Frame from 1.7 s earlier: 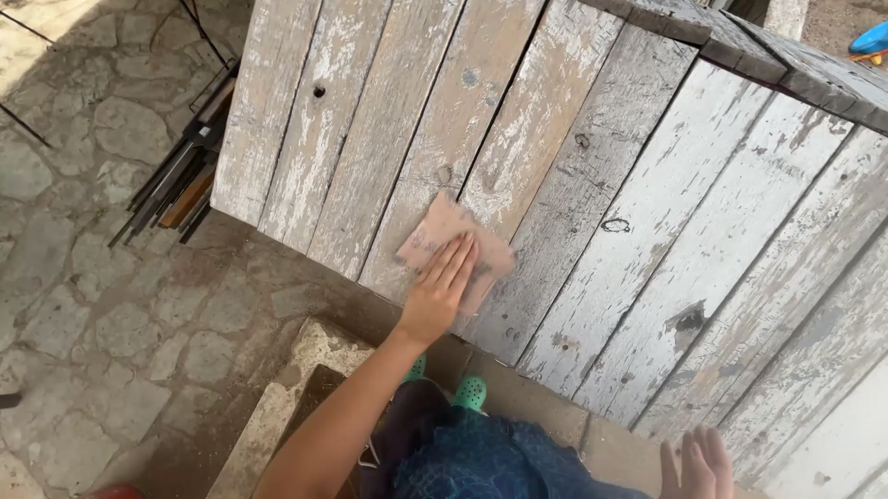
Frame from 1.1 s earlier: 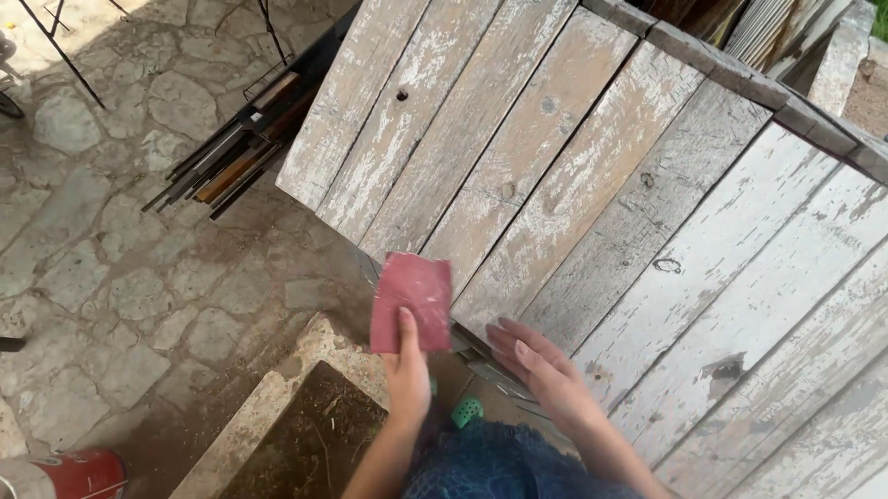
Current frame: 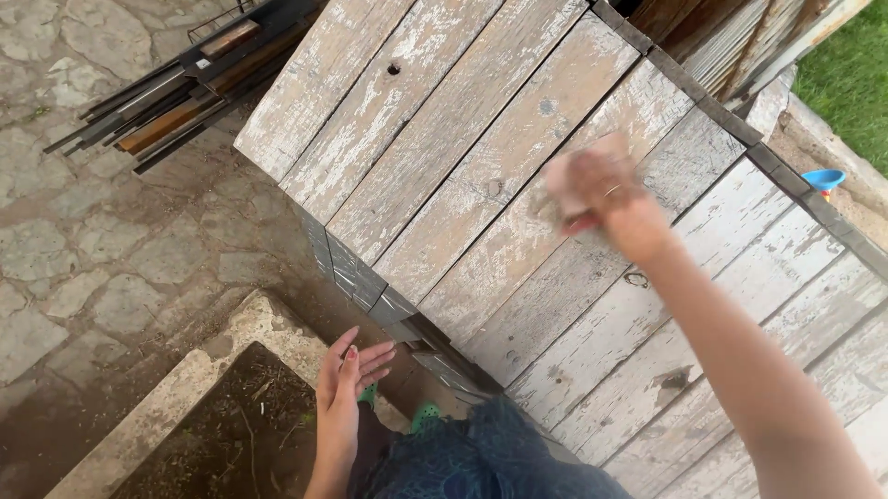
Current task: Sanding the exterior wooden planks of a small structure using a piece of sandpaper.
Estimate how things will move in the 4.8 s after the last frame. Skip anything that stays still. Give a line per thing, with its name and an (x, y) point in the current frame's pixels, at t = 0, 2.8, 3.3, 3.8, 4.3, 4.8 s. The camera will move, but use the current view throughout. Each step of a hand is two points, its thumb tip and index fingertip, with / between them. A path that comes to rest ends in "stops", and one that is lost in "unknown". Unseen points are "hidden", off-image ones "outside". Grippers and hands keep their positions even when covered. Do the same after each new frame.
red sandpaper with tan backing: (588, 180) (529, 205) (461, 261) (467, 313) (548, 244) (562, 203)
right hand: (568, 216)/(563, 194) (532, 223)/(517, 196) (404, 239)/(385, 219) (468, 358)/(446, 309) (534, 257)/(533, 232) (542, 240)/(536, 232)

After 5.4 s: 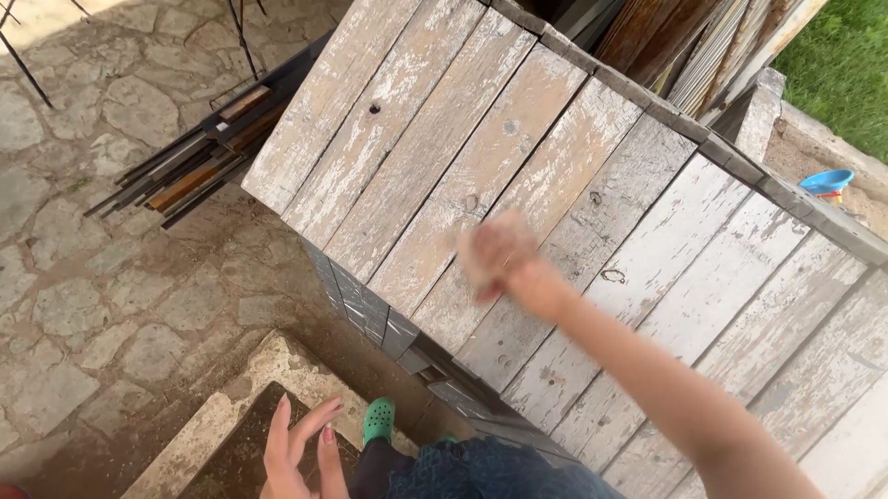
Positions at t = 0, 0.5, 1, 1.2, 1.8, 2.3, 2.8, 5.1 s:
red sandpaper with tan backing: (497, 254) (472, 294) (495, 278) (581, 147) (503, 215) (520, 259) (613, 205) (617, 204)
left hand: (324, 426)/(275, 386) (335, 417)/(291, 372) (330, 425)/(289, 368) (338, 417)/(301, 362) (315, 373)/(359, 389) (317, 397)/(332, 389) (331, 361)/(365, 382) unknown
right hand: (507, 271)/(492, 264) (486, 305)/(465, 279) (498, 309)/(477, 279) (552, 188)/(558, 157) (482, 243)/(490, 217) (520, 310)/(498, 258) (605, 227)/(617, 171) (597, 213)/(614, 178)

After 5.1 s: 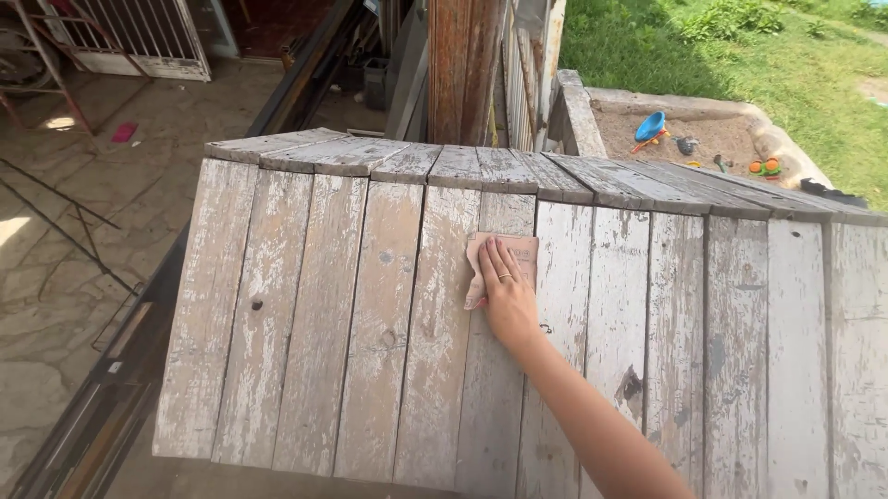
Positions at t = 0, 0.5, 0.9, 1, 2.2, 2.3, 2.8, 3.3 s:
red sandpaper with tan backing: (501, 266) (502, 246) (510, 235) (512, 234) (460, 344) (465, 303) (458, 322) (459, 406)
right hand: (491, 281)/(484, 249) (485, 270)/(486, 226) (498, 262)/(494, 219) (500, 256)/(495, 213) (460, 367)/(434, 322) (463, 331)/(443, 284) (454, 354)/(427, 307) (465, 437)/(431, 404)

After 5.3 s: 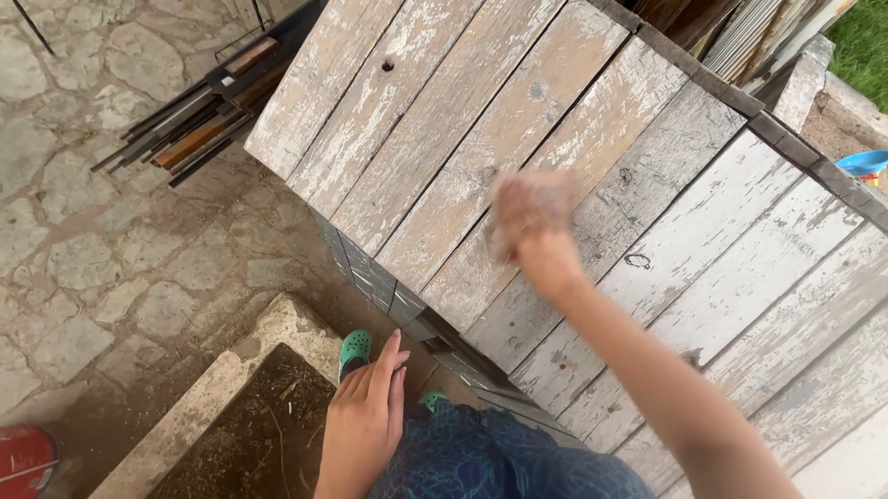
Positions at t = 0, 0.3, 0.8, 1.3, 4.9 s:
red sandpaper with tan backing: (533, 211) (578, 162) (592, 202) (675, 174) (650, 191)
left hand: (401, 375)/(398, 336) (395, 372)/(395, 332) (417, 328)/(427, 297) (405, 286)/(421, 258) unknown
right hand: (510, 265)/(498, 216) (575, 212)/(550, 167) (576, 230)/(595, 175) (650, 200)/(675, 141) (616, 201)/(660, 165)

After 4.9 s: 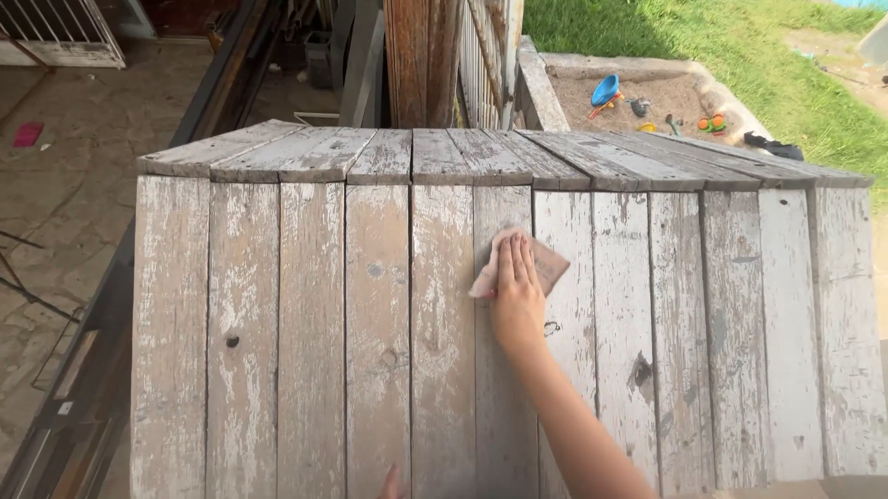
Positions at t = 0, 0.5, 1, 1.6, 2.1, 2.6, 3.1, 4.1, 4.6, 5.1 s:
red sandpaper with tan backing: (518, 265) (507, 240) (508, 194) (484, 380) (453, 285) (471, 279) (464, 263) (475, 270) (484, 265) (482, 286)
right hand: (500, 286)/(508, 245) (491, 248)/(483, 217) (513, 215)/(506, 183) (525, 360)/(504, 370) (590, 442)/(562, 439) (606, 442)/(582, 440) (637, 459)/(609, 454) (776, 268)/(787, 245) (742, 172)/(764, 142) (747, 171)/(764, 147)

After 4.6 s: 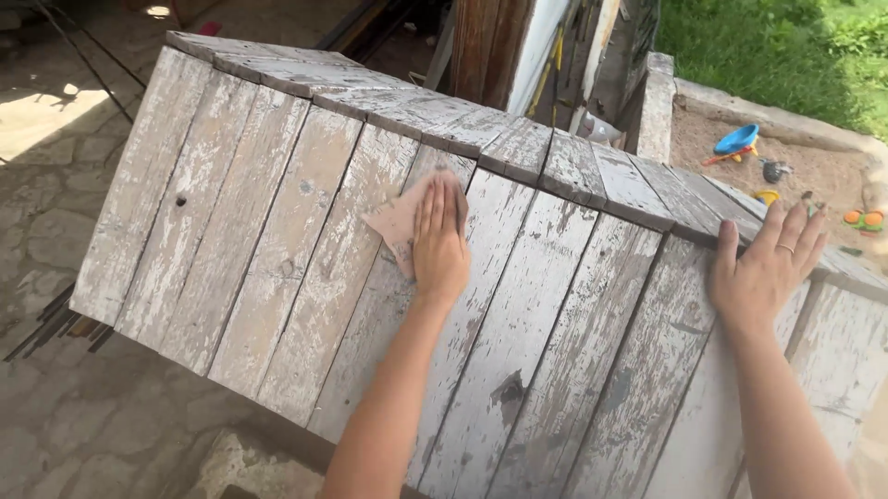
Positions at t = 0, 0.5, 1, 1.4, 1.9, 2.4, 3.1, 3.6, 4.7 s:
red sandpaper with tan backing: (416, 219) (399, 234) (403, 213) (394, 199) (390, 215) (396, 239) (406, 249) (411, 192) (406, 208)
left hand: (461, 223)/(450, 184) (420, 259)/(442, 220) (445, 228)/(450, 195) (438, 207)/(437, 177) (437, 223)/(429, 188) (434, 258)/(441, 221) (448, 266)/(450, 229) (450, 201)/(448, 165) (442, 234)/(444, 196)

